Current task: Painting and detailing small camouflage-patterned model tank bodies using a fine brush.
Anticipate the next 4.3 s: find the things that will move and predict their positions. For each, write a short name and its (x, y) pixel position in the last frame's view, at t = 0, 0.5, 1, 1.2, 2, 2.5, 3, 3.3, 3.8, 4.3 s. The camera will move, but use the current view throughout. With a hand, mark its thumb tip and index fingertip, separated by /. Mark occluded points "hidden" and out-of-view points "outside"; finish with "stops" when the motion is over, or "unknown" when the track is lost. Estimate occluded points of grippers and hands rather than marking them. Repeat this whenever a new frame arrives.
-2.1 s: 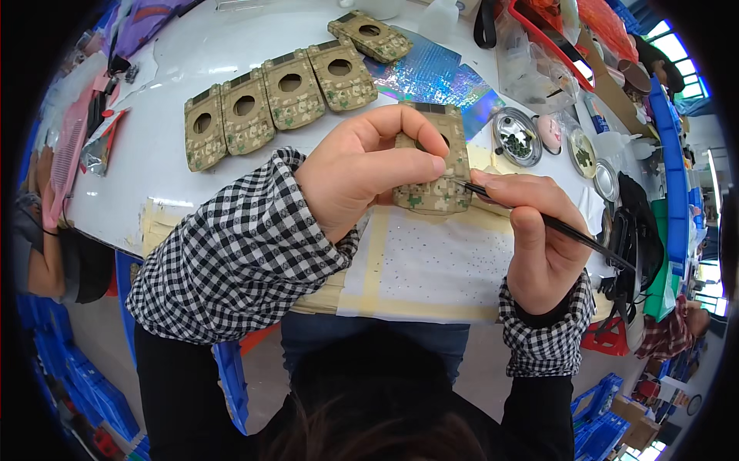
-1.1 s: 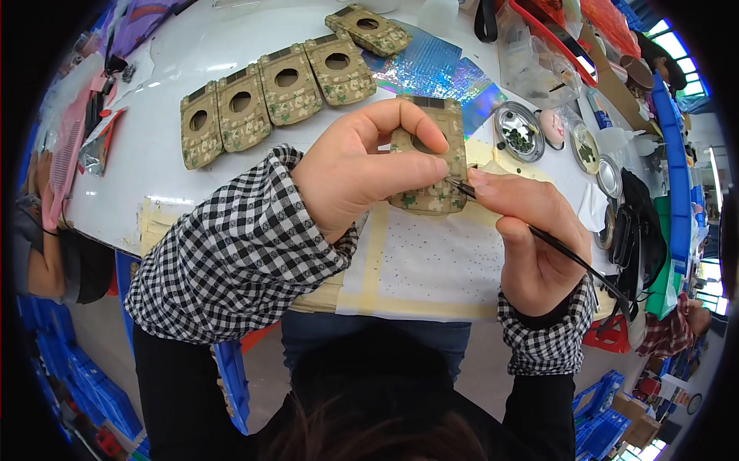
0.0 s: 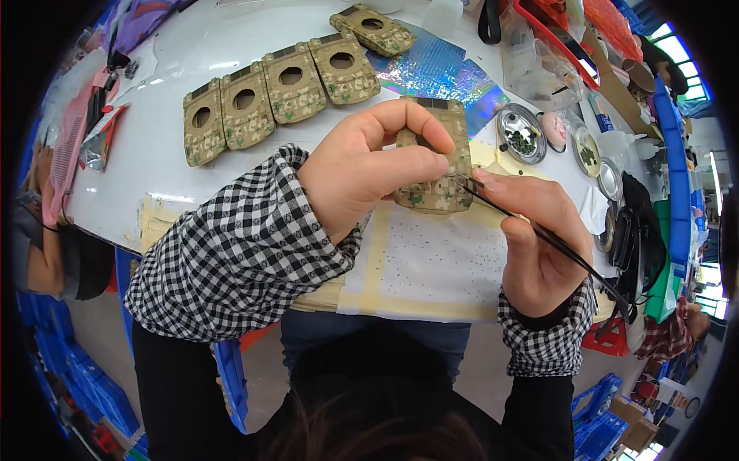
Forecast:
camouflage model tank body: (434, 157) (435, 157) (436, 157) (437, 158) (431, 150) (430, 153) (427, 145) (426, 149) (435, 181) hidden
black tweezers: (543, 234) (542, 235) (542, 236) (542, 236) (580, 227) (594, 221) (566, 228) (552, 223) (586, 233) (563, 228)
thin wooden-handled needle applicator: hidden hidden hidden hidden hidden (523, 190) (523, 190) (522, 187) (540, 211) (515, 205)
left hand: (439, 166)/(441, 148) (440, 167)/(441, 149) (440, 166)/(440, 149) (440, 167)/(441, 148) (433, 155)/(434, 142) (433, 161)/(434, 142) (413, 110)/(439, 124) (417, 117)/(441, 129) (437, 153)/(454, 166) unknown
right hand: (483, 223)/(494, 188) (481, 222)/(494, 187) (484, 221)/(495, 186) (483, 222)/(494, 187) (566, 221)/(547, 179) (583, 190)/(574, 170) (535, 196)/(549, 178) (528, 194)/(540, 184) (552, 206)/(553, 194) (524, 194)/(526, 190)

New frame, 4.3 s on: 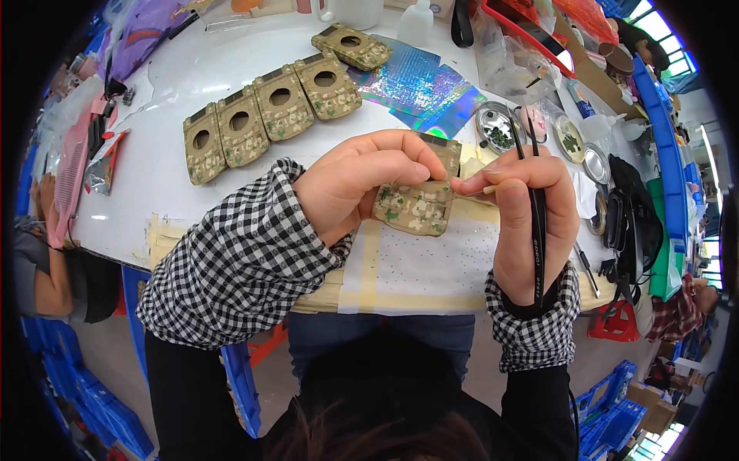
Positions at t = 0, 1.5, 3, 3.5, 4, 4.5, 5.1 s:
camouflage model tank body: hidden (407, 171) (408, 167) (407, 165) (406, 163) (405, 161) (413, 186)
black tweezers: (537, 207) (556, 220) (484, 244) (484, 244) (491, 246) (498, 248) (537, 225)
thin wooden-handled needle applicator: (485, 190) (499, 181) (499, 181) (499, 181) (499, 181) (499, 181) hidden
right hand: (495, 180)/(498, 177) (538, 203)/(549, 161) (447, 243)/(441, 231) (447, 243)/(441, 231) unknown

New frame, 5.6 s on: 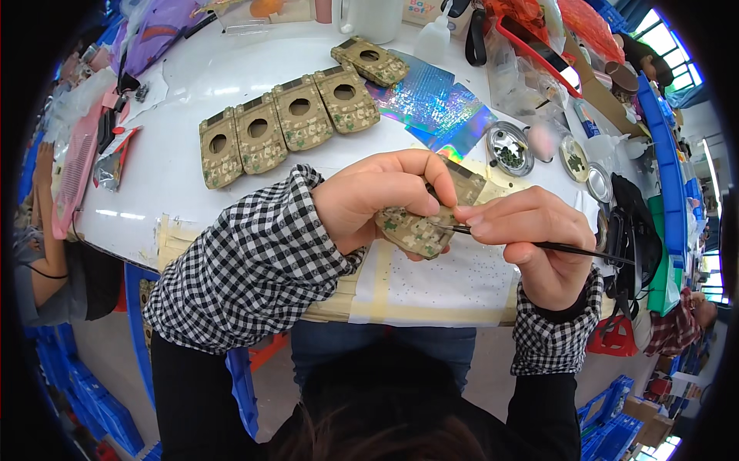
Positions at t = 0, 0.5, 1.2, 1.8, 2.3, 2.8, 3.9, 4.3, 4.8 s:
black tweezers: (540, 244) (538, 245) (537, 243) (536, 242) (535, 241) (535, 241) (547, 228) (546, 228) (543, 238)
left hand: (434, 206)/(445, 198) (436, 201)/(449, 199) (434, 205)/(444, 199) (433, 206)/(444, 200) (435, 207)/(445, 201) (434, 206)/(445, 200) (428, 222)/(445, 197) (424, 225)/(446, 198) (422, 218)/(446, 199)
right hand: (490, 256)/(480, 229) (488, 258)/(479, 228) (488, 258)/(479, 226) (488, 255)/(479, 223) (485, 254)/(480, 223) (486, 254)/(481, 223) (518, 231)/(492, 214) (515, 237)/(492, 217) (501, 246)/(488, 221)

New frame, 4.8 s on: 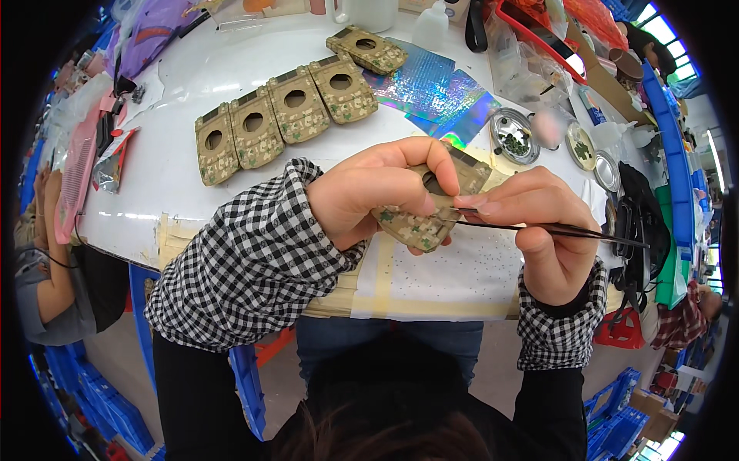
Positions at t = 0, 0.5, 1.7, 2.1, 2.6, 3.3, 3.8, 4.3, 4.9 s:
camouflage model tank body: (431, 201) (429, 201) (430, 202) (429, 202) (439, 170) (439, 152) (449, 157) (451, 169) (452, 171)
black tweezers: (551, 229) (543, 233) hidden (545, 230) (599, 226) (544, 211) (614, 224) (570, 200) (571, 203)
thin wooden-handled needle applicator: hidden hidden hidden hidden (521, 178) (518, 185) (579, 193) (539, 184) (538, 185)
left hand: (422, 209)/(447, 189) (421, 209)/(449, 190) (425, 205)/(450, 190) (426, 204)/(450, 188) (435, 159)/(454, 125) (442, 151)/(432, 109) (441, 132)/(446, 120) (447, 135)/(451, 122) (448, 135)/(451, 123)
right hand: (506, 238)/(492, 211) (489, 248)/(481, 213) unknown

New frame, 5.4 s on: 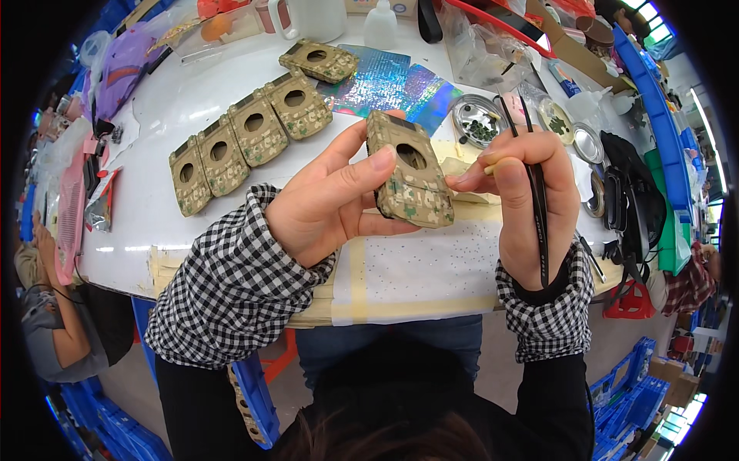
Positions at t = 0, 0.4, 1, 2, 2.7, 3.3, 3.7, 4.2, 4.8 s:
camouflage model tank body: (409, 169) (400, 158) (383, 148) (198, 163) (139, 210) stops
camouflage model tank body: (189, 177) (189, 177) (189, 177) (189, 177) (189, 177) (176, 185) (212, 109) (377, 88) (383, 82)
black tweezers: (536, 184) (560, 180) (518, 187) (552, 178) (554, 183) (557, 186) (569, 194) (545, 161) (548, 159)
thin wooden-handled needle applicator: (487, 171) (513, 152) (481, 157) (510, 143) (511, 138) hidden hidden hidden (504, 130)
left hand: (387, 137)/(405, 120) (363, 129)/(394, 118) (337, 117)/(396, 134) (175, 166)/(188, 137) (133, 194)/(120, 187) (180, 166)/(170, 183) (201, 82)/(224, 69) (366, 67)/(385, 70) (335, 59)/(383, 68)
right hand: (500, 159)/(494, 158) (532, 143)/(534, 147) (486, 163)/(498, 157) (520, 139)/(526, 141) (529, 134)/(530, 139) (533, 131)/(533, 135) (539, 128)/(545, 138) (507, 129)/(523, 130) (502, 142)/(510, 130)

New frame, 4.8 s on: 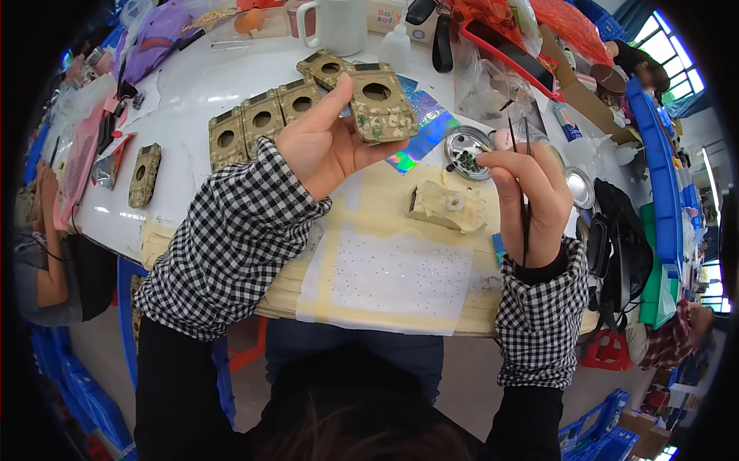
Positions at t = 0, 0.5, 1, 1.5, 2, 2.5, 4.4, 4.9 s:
camouflage model tank body: (380, 103) (390, 132) (397, 140) (420, 180) (421, 182) (420, 182) (366, 112) (365, 113)
black tweezers: (524, 194) (500, 214) (534, 206) (535, 220) (528, 219) (536, 218) (424, 253) (421, 253)
thin wooden-handled needle applicator: (482, 160) (461, 176) (489, 177) (490, 208) (481, 204) (494, 203) hidden hidden
left hand: (343, 75)/(388, 89) (357, 95)/(404, 112) (363, 99)/(410, 115) (408, 144)/(425, 138) (411, 144)/(425, 137) (411, 146)/(424, 138) (340, 77)/(373, 92) (339, 76)/(373, 92)
right hand: (482, 172)/(491, 163) (461, 217)/(471, 191) (490, 190)/(503, 177) (490, 207)/(499, 189) (480, 201)/(491, 191) (500, 195)/(502, 188) (383, 263)/(379, 254) (383, 262)/(378, 255)

